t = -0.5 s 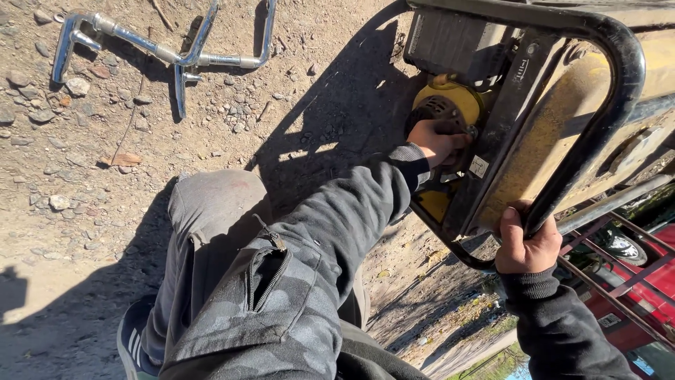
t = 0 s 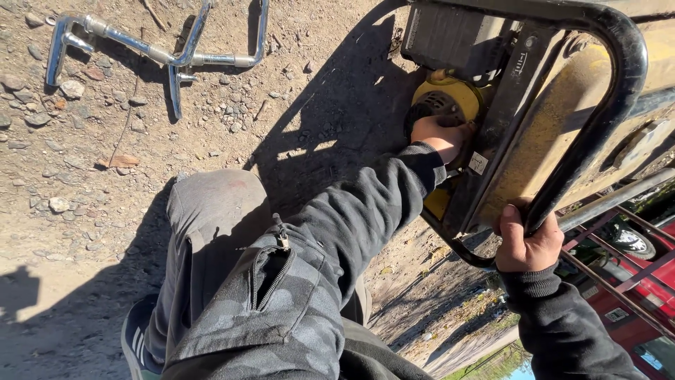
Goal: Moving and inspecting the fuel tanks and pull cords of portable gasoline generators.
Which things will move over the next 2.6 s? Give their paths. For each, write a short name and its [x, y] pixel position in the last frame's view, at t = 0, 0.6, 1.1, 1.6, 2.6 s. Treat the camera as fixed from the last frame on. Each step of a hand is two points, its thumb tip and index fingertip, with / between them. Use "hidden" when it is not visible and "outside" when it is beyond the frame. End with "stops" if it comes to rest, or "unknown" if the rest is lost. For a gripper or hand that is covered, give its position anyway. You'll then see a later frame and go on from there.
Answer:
left hand: [469, 127]/[460, 133] [468, 130]/[457, 128] [455, 129]/[460, 116] [462, 129]/[455, 130] [390, 155]/[414, 137]

